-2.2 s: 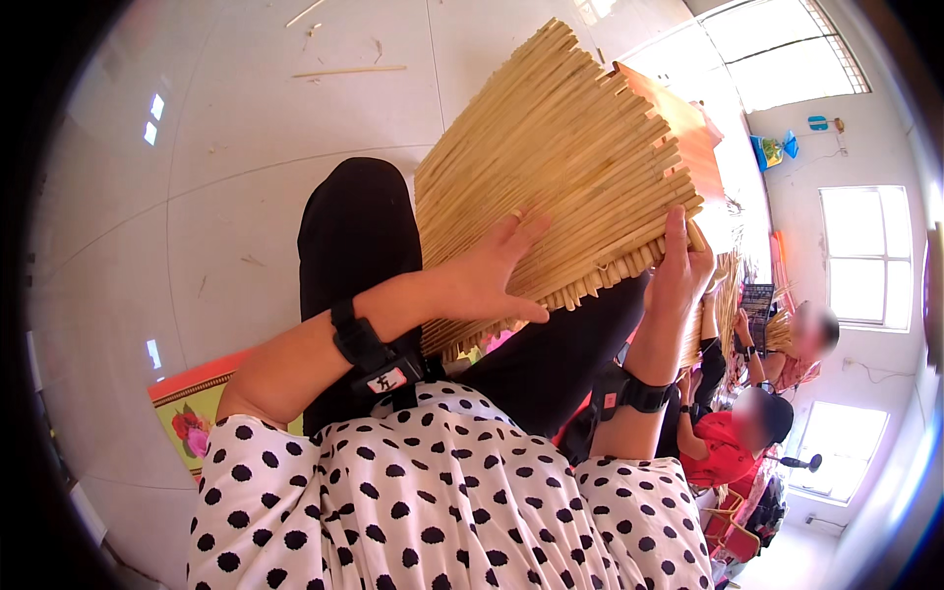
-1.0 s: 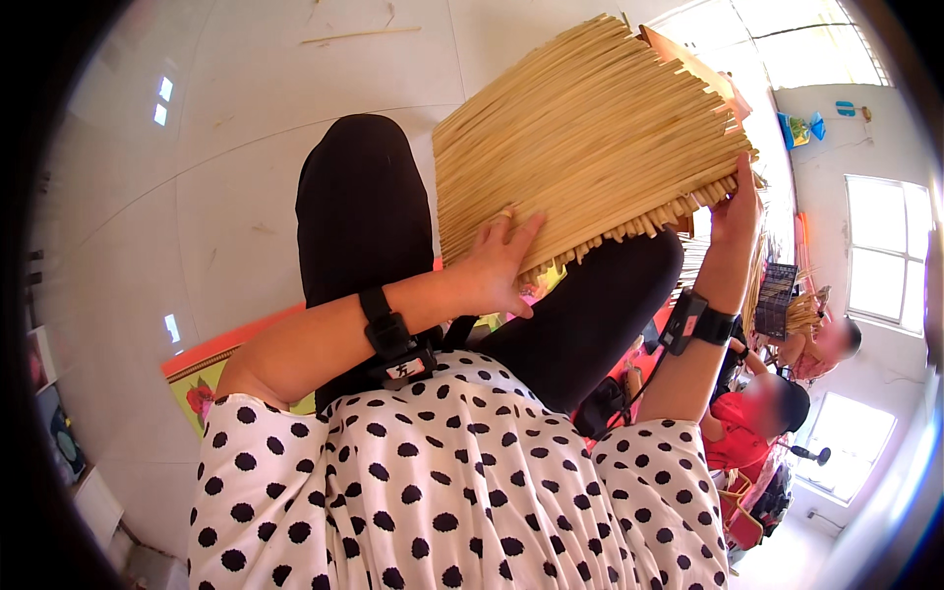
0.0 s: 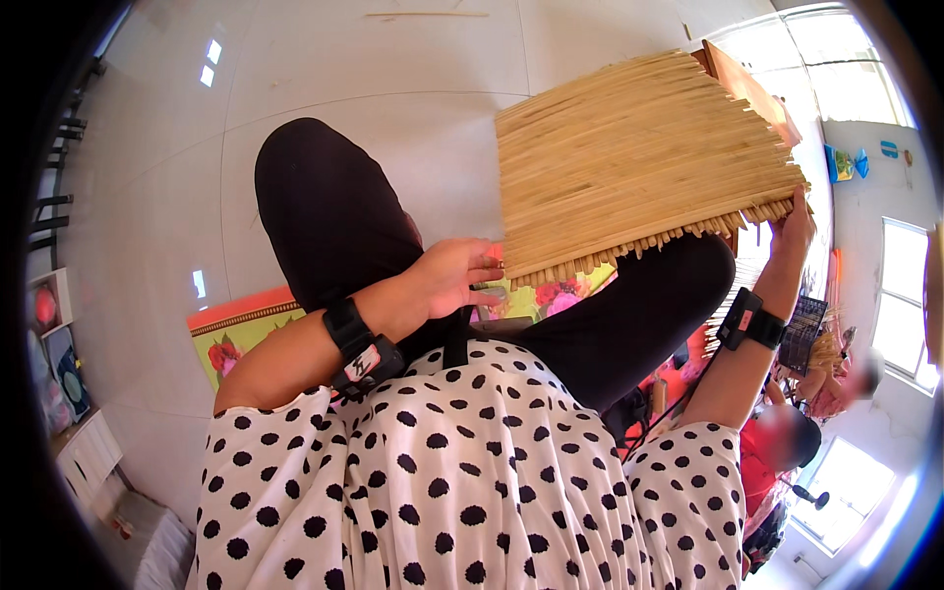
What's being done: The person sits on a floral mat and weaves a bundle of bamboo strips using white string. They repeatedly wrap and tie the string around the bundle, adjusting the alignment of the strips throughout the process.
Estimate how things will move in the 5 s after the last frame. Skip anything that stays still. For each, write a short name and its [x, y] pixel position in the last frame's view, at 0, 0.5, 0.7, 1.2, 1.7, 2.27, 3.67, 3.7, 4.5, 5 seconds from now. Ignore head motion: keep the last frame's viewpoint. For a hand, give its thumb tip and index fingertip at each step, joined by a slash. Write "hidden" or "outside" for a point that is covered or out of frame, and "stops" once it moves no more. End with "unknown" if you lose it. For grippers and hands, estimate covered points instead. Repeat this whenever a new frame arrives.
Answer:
woven panel of bamboo strips: [634, 165] [637, 167] [639, 166] [641, 161] [657, 161] [661, 153] [659, 141] [659, 141] [654, 151] [654, 150]
left hand: [494, 246]/[502, 244] [517, 260]/[528, 268] [515, 259]/[523, 264] [504, 266]/[512, 265] [501, 273]/[505, 256] [506, 285]/[507, 263] [513, 287]/[513, 273] [513, 287]/[512, 273] [511, 302]/[505, 293] [505, 309]/[499, 302]
right hand: [799, 182]/[790, 189] [800, 190]/[791, 193] [796, 194]/[787, 198] [785, 190]/[775, 188] [786, 201]/[774, 192] [791, 201]/[781, 189] [734, 192]/[759, 182] [734, 192]/[758, 182] [724, 193]/[733, 191] [726, 192]/[739, 183]

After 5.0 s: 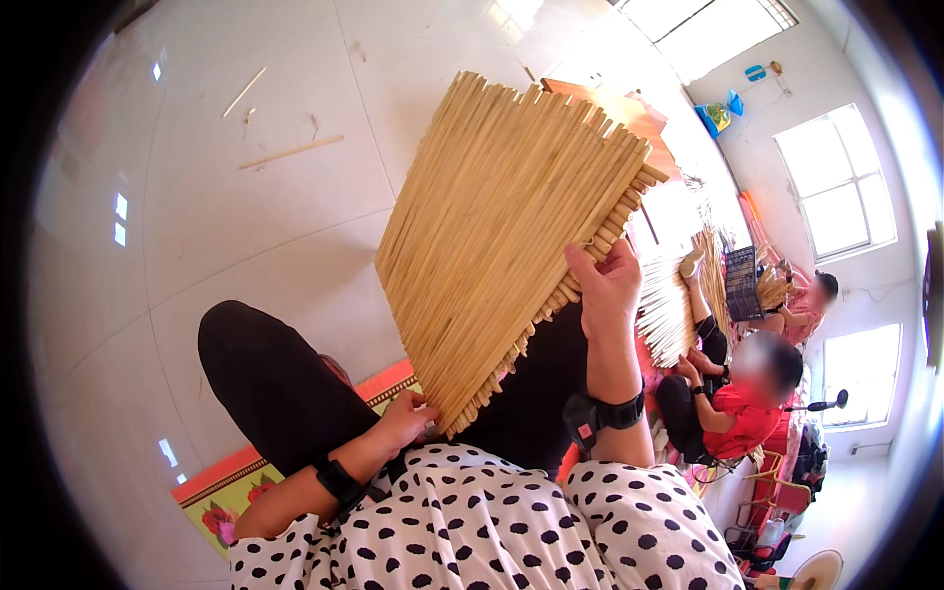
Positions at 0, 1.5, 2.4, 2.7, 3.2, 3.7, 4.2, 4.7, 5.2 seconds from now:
right hand: [568, 244]/[580, 227] [582, 264]/[583, 234] [559, 249]/[563, 221] [559, 260]/[564, 234] [558, 275]/[566, 246] [540, 287]/[553, 236] [525, 292]/[534, 238] [529, 291]/[539, 239] [583, 273]/[574, 245]

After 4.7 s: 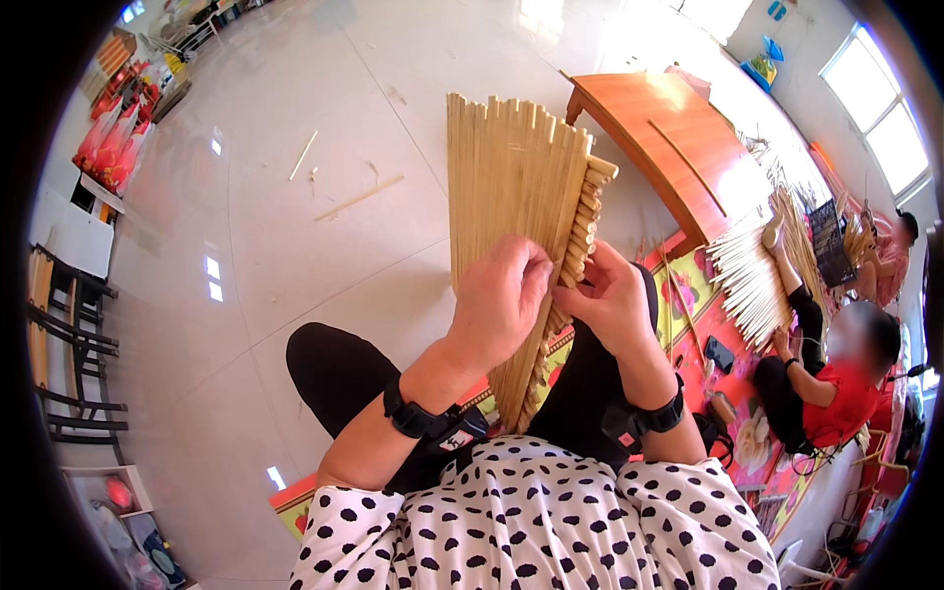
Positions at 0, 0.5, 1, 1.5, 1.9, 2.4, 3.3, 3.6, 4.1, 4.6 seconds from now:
woven panel of bamboo strips: [516, 224] [528, 224] [532, 228] [536, 233] [490, 229] [376, 276] [380, 287] [370, 281] [433, 244] [502, 228]
left hand: [545, 266]/[538, 259] [576, 324]/[548, 240] [591, 352]/[568, 268] [593, 355]/[569, 270] [546, 333]/[502, 240] [380, 317]/[335, 262] [341, 306]/[315, 264] [375, 316]/[325, 269] [472, 292]/[414, 220] [569, 336]/[527, 250]
right hand: [556, 290]/[560, 238] [609, 263]/[600, 237] [626, 243]/[622, 232] [617, 240]/[621, 231] [574, 251]/[561, 223] [443, 381]/[436, 342] [488, 406]/[478, 382] [477, 409]/[468, 388] [506, 323]/[497, 289] [582, 240]/[577, 220]

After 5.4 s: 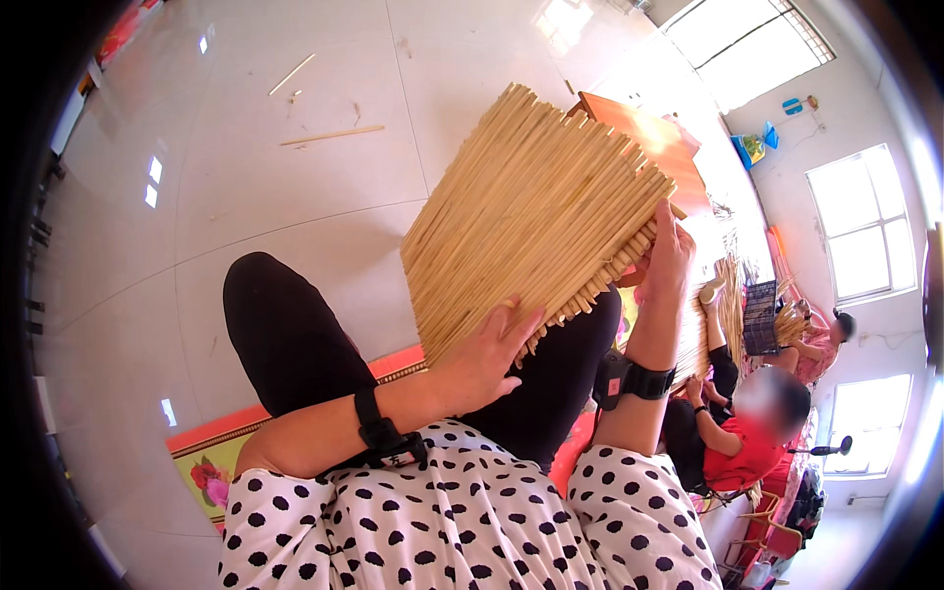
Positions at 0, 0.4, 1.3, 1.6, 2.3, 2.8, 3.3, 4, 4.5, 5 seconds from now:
woven panel of bamboo strips: [528, 221] [524, 230] [486, 227] [478, 237] [490, 248] [491, 239] [489, 239] [463, 221] [467, 228] [458, 223]
left hand: [517, 381]/[537, 308] [509, 369]/[526, 299] [493, 315]/[493, 266] [522, 317]/[523, 280] [539, 316]/[540, 296] [516, 308]/[519, 297] [462, 311]/[450, 297] [412, 332]/[404, 322] [414, 327]/[410, 313] [413, 339]/[409, 327]
right hand: [659, 201]/[639, 216] [649, 177]/[645, 188] [580, 272]/[581, 280] [552, 318]/[560, 304] [563, 334]/[572, 312] [541, 338]/[552, 313] [503, 345]/[522, 334] [461, 367]/[483, 348] [469, 364]/[492, 342] [469, 374]/[486, 342]

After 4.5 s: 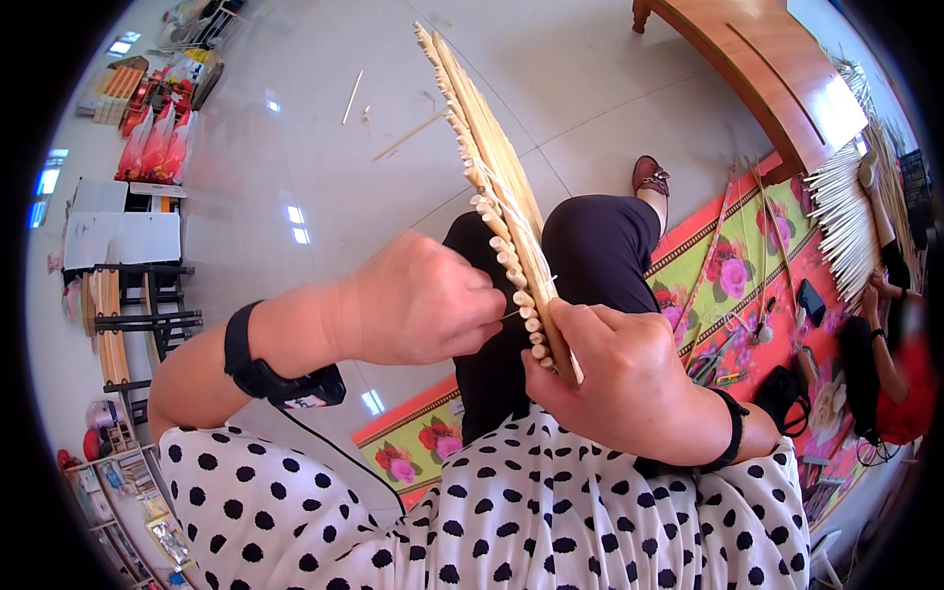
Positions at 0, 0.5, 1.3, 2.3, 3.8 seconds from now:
woven panel of bamboo strips: [499, 206] [491, 203] [505, 202] [507, 202] [520, 209]
left hand: [478, 325]/[467, 314] [485, 334]/[474, 326] [527, 328]/[529, 320] [529, 325]/[523, 299] [493, 342]/[487, 275]
right hand: [535, 356]/[552, 330] [538, 367]/[547, 331] [552, 351]/[580, 342] [554, 356]/[583, 336] [550, 416]/[562, 337]

